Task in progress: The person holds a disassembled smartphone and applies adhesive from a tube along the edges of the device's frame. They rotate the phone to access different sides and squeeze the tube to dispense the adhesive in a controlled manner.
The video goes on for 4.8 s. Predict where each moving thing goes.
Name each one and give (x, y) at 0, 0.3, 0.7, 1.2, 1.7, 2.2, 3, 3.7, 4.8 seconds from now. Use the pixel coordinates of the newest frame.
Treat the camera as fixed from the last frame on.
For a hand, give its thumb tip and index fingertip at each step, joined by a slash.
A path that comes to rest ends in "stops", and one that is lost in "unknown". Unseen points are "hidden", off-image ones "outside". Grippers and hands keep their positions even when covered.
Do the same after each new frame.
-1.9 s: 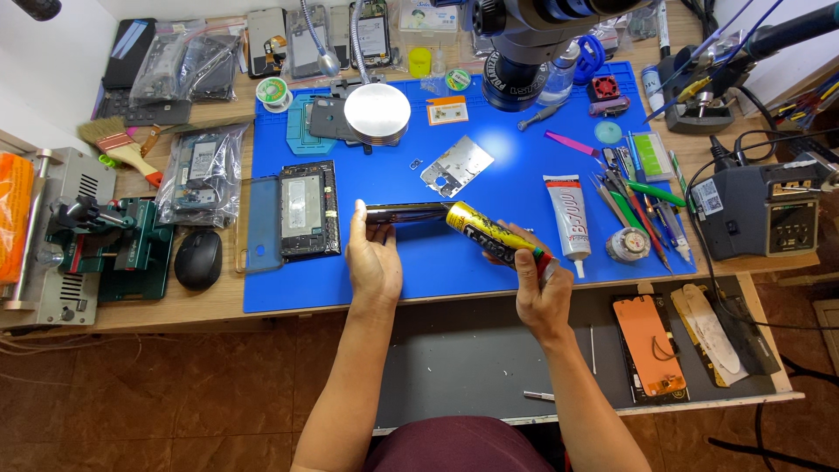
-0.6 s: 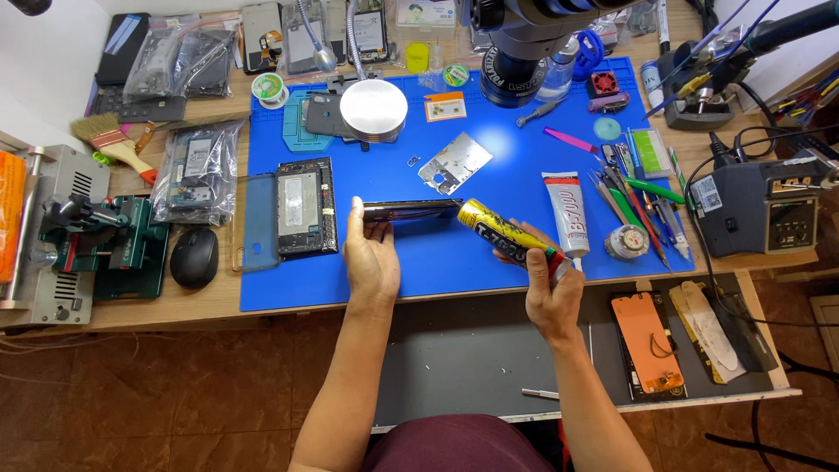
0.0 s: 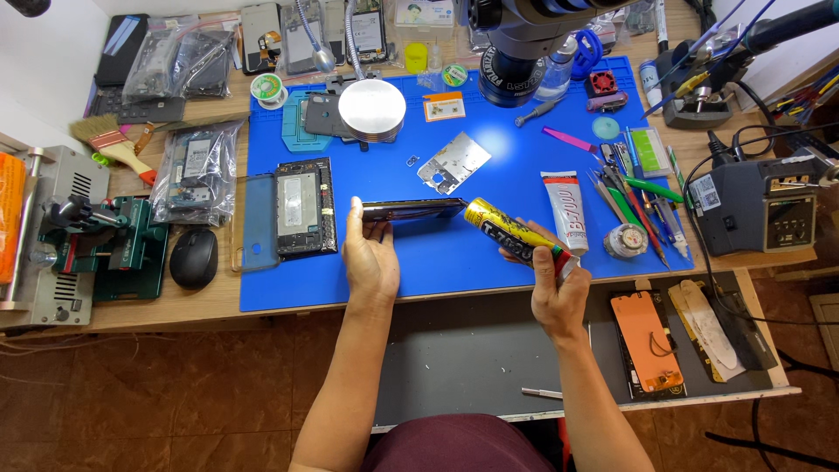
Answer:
yellow T-7000 adhesive tube: (516, 236) (518, 236) (522, 236) (562, 218) (521, 226) (498, 247) stops
left hand: (354, 196)/(365, 205) (354, 196)/(365, 205) (353, 195)/(365, 205) (353, 197)/(364, 209) (356, 198)/(366, 208) (341, 188)/(353, 206) (346, 188)/(359, 207) (347, 187)/(360, 206) (335, 191)/(362, 208)
right hand: (547, 248)/(530, 224) (548, 249)/(532, 224) (551, 247)/(537, 223) (578, 252)/(558, 236) (499, 238)/(531, 213) (461, 240)/(456, 196) (450, 231)/(444, 212) (454, 225)/(454, 206) (455, 202)/(454, 187)

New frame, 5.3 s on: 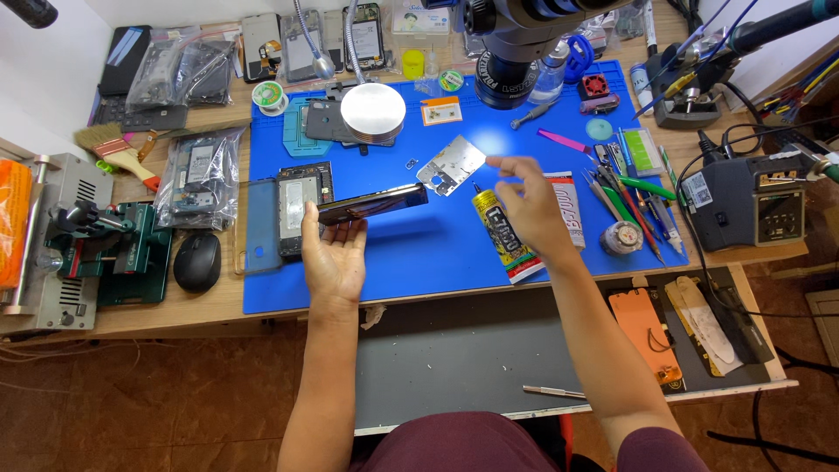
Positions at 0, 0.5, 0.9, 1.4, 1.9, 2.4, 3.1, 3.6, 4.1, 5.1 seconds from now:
black smartphone: (371, 203) (372, 216) (368, 215) (359, 208) (350, 211) (358, 205) (366, 207) stops
yellow T-7000 adhesive tube: (505, 236) (505, 236) (505, 236) (505, 236) (505, 236) (505, 236) (505, 236) (490, 228) (480, 249) (514, 244)
crumpled white tissue: (372, 316) (372, 316) (372, 316) (371, 316) (413, 282) (433, 231) (439, 238) (442, 244) stops
left hand: (301, 199)/(328, 214) (301, 211)/(327, 227) (299, 212)/(320, 223) (288, 206)/(304, 206) (280, 206)/(289, 205) (292, 201)/(297, 203) (301, 202)/(305, 203) (301, 205)/(302, 207) (303, 208)/(304, 208) (350, 209)/(314, 194)
right hand: (501, 189)/(487, 162) (490, 153)/(468, 156) (493, 163)/(480, 155) (399, 332)/(368, 325) (424, 287)/(420, 259) (445, 238)/(432, 223) (446, 240)/(454, 237) (484, 227)/(496, 202) (479, 256)/(483, 228) (512, 240)/(511, 201)

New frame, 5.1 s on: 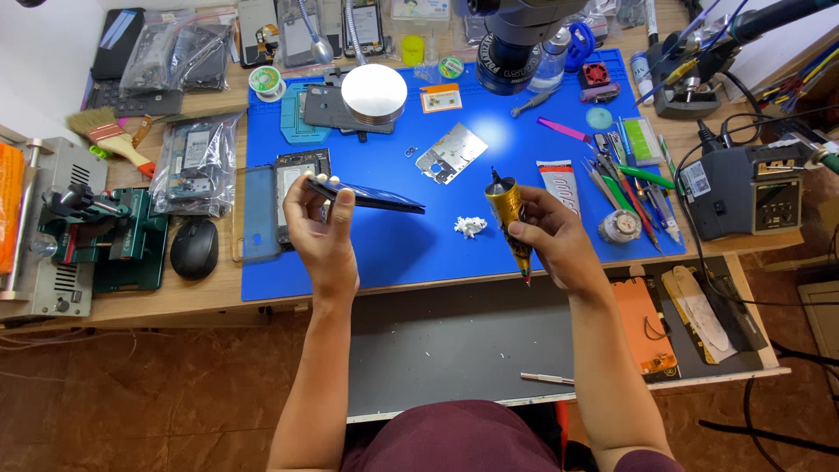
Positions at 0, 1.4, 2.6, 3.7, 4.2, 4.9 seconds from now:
black smartphone: (367, 197) (448, 301) (444, 309) (446, 299) (447, 300) (428, 268)
yellow T-7000 adhesive tube: (514, 223) (429, 217) (437, 228) (443, 214) (449, 217) (413, 185)
crumpled white tissue: (469, 227) hidden (433, 182) (432, 167) (470, 147) (502, 176)
left hand: (348, 193)/(312, 179) (445, 314)/(448, 247) (446, 316)/(452, 252) (442, 284)/(452, 236) (438, 278)/(454, 239) (425, 259)/(425, 204)
right hand: (511, 226)/(510, 188) (422, 216)/(437, 188) (465, 193)/(451, 186) (447, 164)/(443, 169) (466, 145)/(474, 152) (508, 166)/(515, 180)

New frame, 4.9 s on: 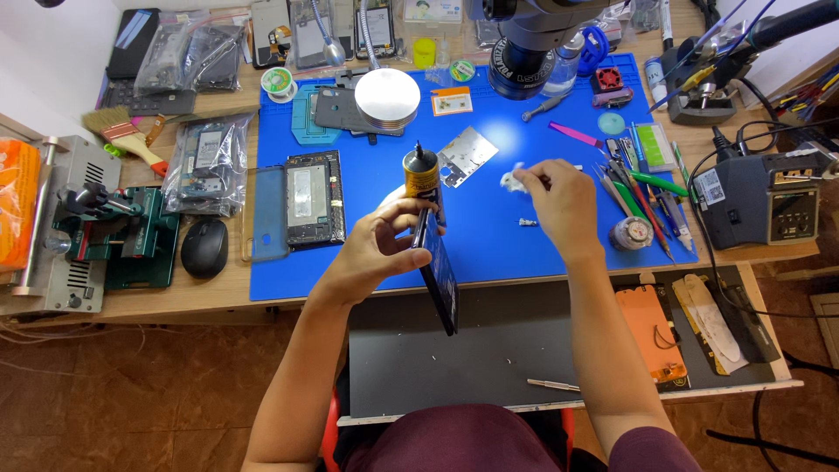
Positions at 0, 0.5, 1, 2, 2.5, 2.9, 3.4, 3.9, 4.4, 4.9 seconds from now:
black smartphone: (437, 271) (438, 271) (450, 283) (400, 184) (397, 183) (418, 193) (430, 208) (425, 217) stops
yellow T-7000 adhesive tube: (423, 187) (423, 188) (443, 197) (546, 204) (546, 206) (572, 214) (585, 215) (543, 195) (526, 192) (521, 192)
crumpled white tissue: (513, 180) (507, 192) (504, 197) (504, 197) (504, 197) (504, 197) (504, 197) hidden hidden hidden
left hand: (434, 262)/(435, 206) (434, 260)/(434, 207) (445, 281)/(451, 214) (402, 173)/(366, 147) (400, 175)/(365, 146) (443, 222)/(406, 164) (462, 248)/(450, 213) (445, 266)/(448, 237) (445, 263)/(443, 233) (442, 264)/(440, 231)
right hand: (519, 170)/(525, 184) (512, 186)/(532, 183) (458, 238)/(442, 204) (574, 217)/(563, 211) (577, 217)/(567, 213) (618, 216)/(597, 209) (637, 215)/(609, 213) (588, 182)/(565, 193) (569, 177)/(546, 191) (564, 178)/(542, 192)

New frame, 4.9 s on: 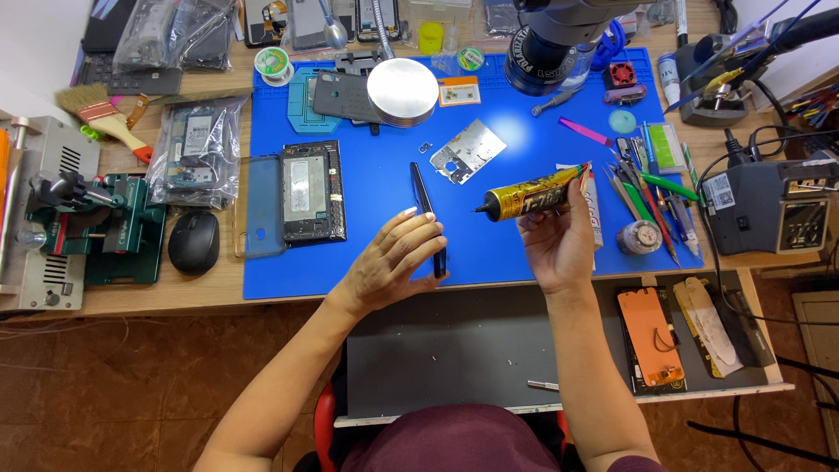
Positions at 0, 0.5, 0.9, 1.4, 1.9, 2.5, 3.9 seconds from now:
black smartphone: (427, 219) (434, 223) (438, 220) (441, 221) (441, 222) (438, 227) (440, 235)
yellow T-7000 adhesive tube: (534, 195) (531, 194) (499, 180) (489, 184) (484, 184) (455, 192) (443, 184)
left hand: (450, 270)/(451, 238) (448, 271)/(461, 256) (447, 273)/(466, 266) (443, 274)/(471, 268) stops
right hand: (581, 183)/(556, 197) (570, 155)/(548, 162) (512, 138)/(499, 155) (492, 142)/(483, 154) (480, 145)/(475, 162) (436, 158)/(441, 163) (430, 158)/(437, 165)

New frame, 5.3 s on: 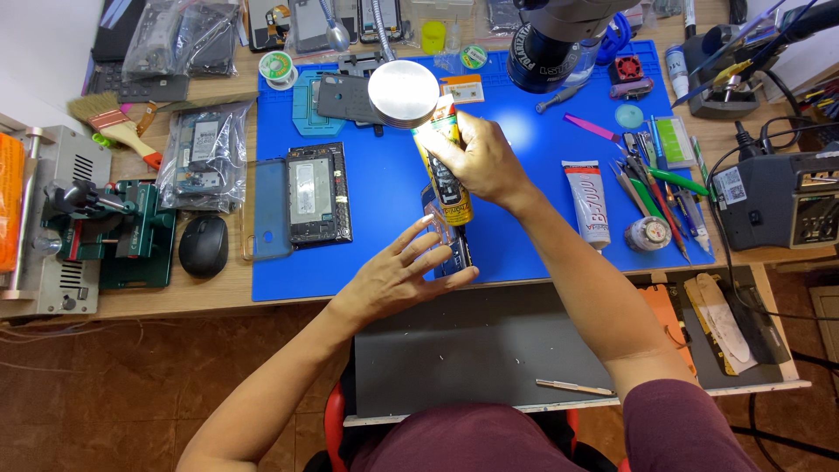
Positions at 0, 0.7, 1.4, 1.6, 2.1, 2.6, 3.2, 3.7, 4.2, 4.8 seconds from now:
black smartphone: (447, 236) (447, 231) (448, 229) (448, 230) (446, 230) (445, 227) (444, 224) (444, 223) (443, 225) (435, 219)
yellow T-7000 adhesive tube: (446, 168) (443, 154) (442, 144) (441, 143) (441, 135) (438, 129) (434, 118) (432, 112) (433, 107) (465, 136)
left hand: (453, 274)/(479, 271) (448, 275)/(483, 275) (453, 270)/(484, 272) (449, 273)/(484, 272) (439, 276)/(481, 275) (444, 272)/(480, 275) (443, 272)/(481, 277) (448, 270)/(480, 276) (450, 273)/(480, 277) (440, 277)/(459, 264)
right hand: (432, 136)/(438, 148) (433, 122)/(437, 134) (434, 111)/(442, 128) (432, 107)/(442, 125) (425, 102)/(435, 115) (418, 91)/(431, 104) (410, 77)/(424, 93) (403, 72)/(418, 85) (409, 63)/(424, 80) (447, 107)/(464, 125)

